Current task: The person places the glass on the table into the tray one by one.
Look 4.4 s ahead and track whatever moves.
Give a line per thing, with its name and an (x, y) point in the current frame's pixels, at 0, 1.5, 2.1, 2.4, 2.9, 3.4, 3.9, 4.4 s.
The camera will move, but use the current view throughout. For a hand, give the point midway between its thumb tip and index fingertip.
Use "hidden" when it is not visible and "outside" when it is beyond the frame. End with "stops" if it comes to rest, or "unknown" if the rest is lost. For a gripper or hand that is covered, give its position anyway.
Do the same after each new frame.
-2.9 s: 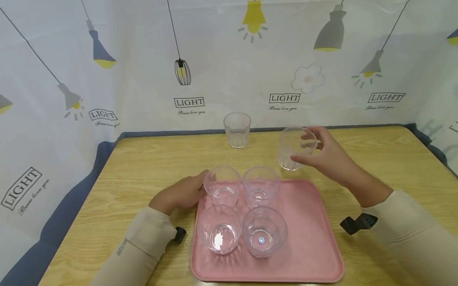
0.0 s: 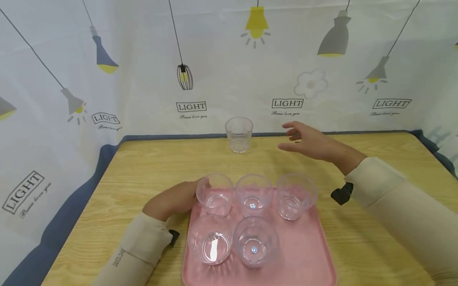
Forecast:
clear glass: (239, 134) (237, 134) (238, 135) (241, 137) (258, 130) (287, 131) (321, 151) (344, 179)
right hand: (278, 136) (239, 126) (235, 127) (237, 127) (257, 122) (286, 125) (316, 144) (339, 171)

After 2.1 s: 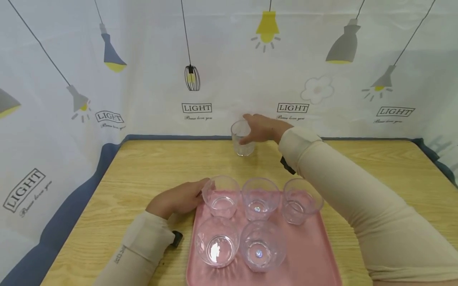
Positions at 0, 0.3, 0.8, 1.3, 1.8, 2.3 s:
clear glass: (243, 137) (247, 140) (265, 134) (295, 135) (328, 156) (351, 185)
right hand: (241, 130) (243, 130) (264, 125) (293, 129) (323, 149) (347, 177)

